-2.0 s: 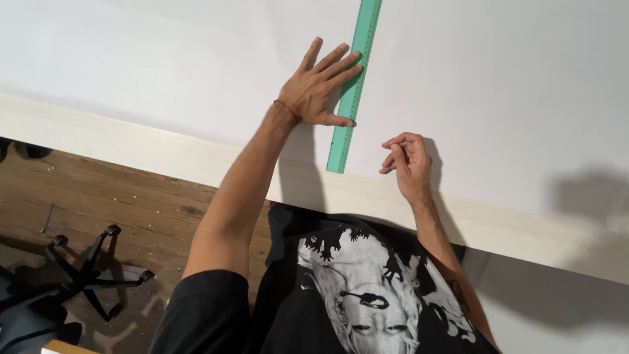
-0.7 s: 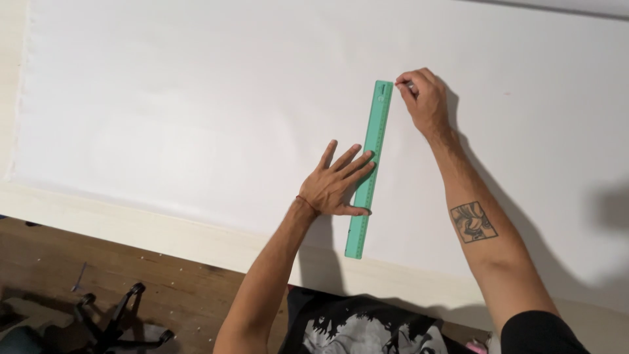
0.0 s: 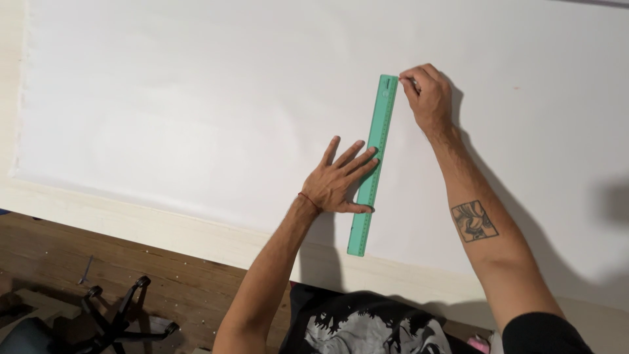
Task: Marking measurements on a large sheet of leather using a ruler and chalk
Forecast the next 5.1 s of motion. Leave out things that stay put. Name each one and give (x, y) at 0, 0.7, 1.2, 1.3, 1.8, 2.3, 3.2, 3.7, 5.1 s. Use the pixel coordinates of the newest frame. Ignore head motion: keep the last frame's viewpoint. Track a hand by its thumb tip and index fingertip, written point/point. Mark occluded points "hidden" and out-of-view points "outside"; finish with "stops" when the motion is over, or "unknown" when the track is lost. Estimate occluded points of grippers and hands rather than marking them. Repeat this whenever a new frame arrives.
small pink chalk piece: (400, 78) (401, 79) (401, 80) (402, 81) (407, 73) (406, 72) (407, 70) (406, 69) (496, 243)
right hand: (405, 79)/(402, 77) (404, 81)/(401, 80) (404, 82)/(402, 79) (406, 81)/(402, 79) (409, 74)/(408, 69) (409, 73)/(407, 71) (410, 73)/(408, 73) (409, 72)/(408, 71) (498, 247)/(498, 243)

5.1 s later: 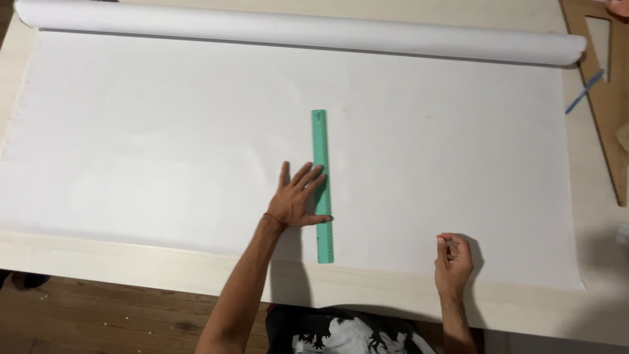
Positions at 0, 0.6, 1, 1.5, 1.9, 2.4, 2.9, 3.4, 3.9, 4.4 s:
green plastic ruler: (322, 184) (289, 203) (285, 204) (251, 179) (256, 175) stops
small pink chalk piece: (440, 238) (432, 223) (405, 234) (397, 238) (341, 241) (344, 240) (320, 179) (276, 107) stops
left hand: (330, 220)/(324, 174) (312, 227)/(288, 195) (301, 236)/(284, 194) (249, 216)/(256, 174) (253, 217)/(263, 171) (251, 222)/(264, 171) (256, 223)/(266, 172) (252, 223)/(260, 174) stops
right hand: (442, 241)/(442, 238) (436, 227)/(438, 223) (408, 235)/(407, 231) (399, 238)/(400, 234) (342, 243)/(344, 239) (344, 240)/(347, 241) (322, 180)/(325, 176) (279, 107)/(277, 108) stops

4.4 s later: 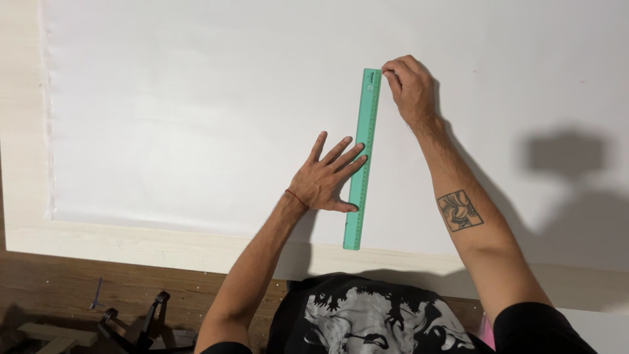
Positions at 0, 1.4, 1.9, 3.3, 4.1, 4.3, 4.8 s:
green plastic ruler: (362, 158) (363, 152) (363, 152) (360, 150) (354, 151) (326, 160) (275, 158)
small pink chalk piece: (383, 71) (383, 72) (385, 62) (387, 61) (444, 98) (429, 160) (323, 226)
left hand: (359, 213)/(366, 156) (360, 204)/(368, 148) (361, 205)/(368, 148) (360, 205)/(364, 146) (356, 206)/(359, 147) (332, 213)/(331, 155) (278, 206)/(282, 150)
right hand: (389, 71)/(384, 71) (390, 71)/(385, 72) (393, 62)/(387, 63) (396, 63)/(390, 62) (445, 100)/(447, 99) (431, 161)/(433, 160) (325, 227)/(323, 226)

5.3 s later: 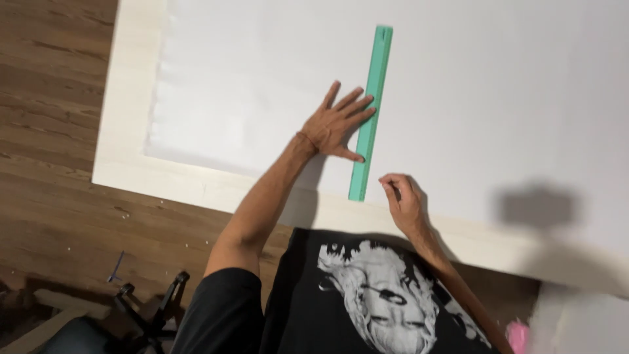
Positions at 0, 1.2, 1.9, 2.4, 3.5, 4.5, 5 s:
small pink chalk piece: (381, 181) (415, 49) (401, 34) (401, 34) (401, 35) (404, 26) (403, 26)
right hand: (386, 183)/(384, 180) (419, 49)/(417, 49) (405, 33)/(403, 34) (406, 33)/(403, 34) (405, 33)/(402, 34) (409, 26)/(406, 26) (409, 27)/(405, 25)

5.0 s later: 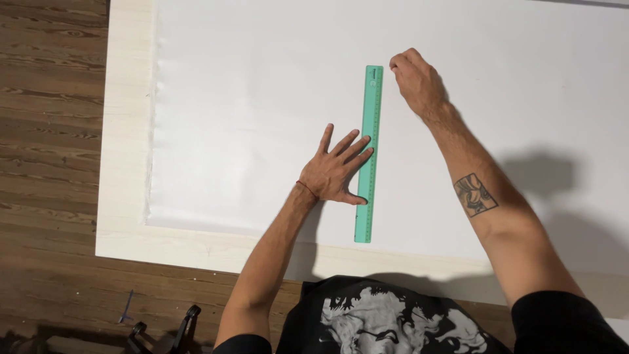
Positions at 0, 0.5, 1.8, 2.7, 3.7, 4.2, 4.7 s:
green plastic ruler: (369, 153) (368, 154) (311, 167) (297, 152) stops
small pink chalk piece: (391, 68) (389, 68) (450, 181) (395, 190) (315, 69) stops
left hand: (367, 205)/(373, 148) (366, 206)/(372, 148) (313, 216)/(314, 160) (298, 203)/(305, 148) (292, 206)/(298, 151) stops
right hand: (396, 69)/(392, 67) (397, 69)/(392, 69) (456, 182)/(457, 177) (394, 193)/(400, 190) (319, 69)/(314, 71) (313, 70)/(310, 68) (319, 68)/(316, 66)

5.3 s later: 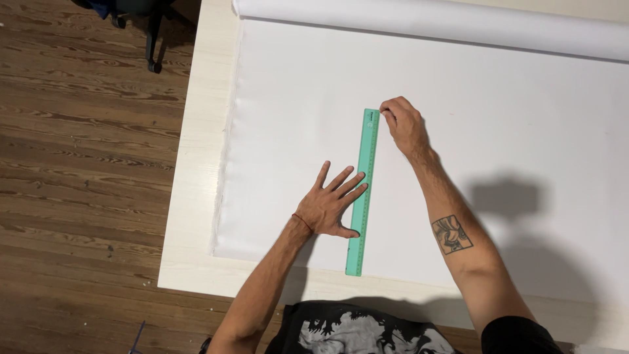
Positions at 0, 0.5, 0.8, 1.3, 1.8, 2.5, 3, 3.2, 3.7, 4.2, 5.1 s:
green plastic ruler: (363, 192) (363, 187) (363, 184) (364, 183) (364, 184) (363, 183) (362, 182) (363, 182) (362, 181) (361, 182) (295, 178)
small pink chalk piece: (381, 110) (381, 111) (381, 111) (382, 111) (382, 112) (382, 103) (383, 103) (384, 104) (383, 102) (409, 103) (435, 182)
left hand: (361, 236)/(367, 185) (362, 231)/(369, 179) (362, 229)/(369, 177) (362, 228)/(369, 176) (362, 228)/(369, 177) (362, 228)/(368, 176) (363, 228)/(366, 177) (365, 229)/(367, 177) (363, 231)/(365, 177) (361, 231)/(365, 178) (294, 227)/(299, 173)
right hand: (384, 111)/(381, 109) (384, 111)/(381, 110) (384, 111)/(381, 110) (384, 112)/(382, 110) (385, 112)/(382, 110) (387, 105)/(383, 104) (386, 103)/(383, 101) (386, 104)/(383, 102) (395, 106)/(384, 103) (409, 102)/(408, 99) (436, 182)/(436, 181)

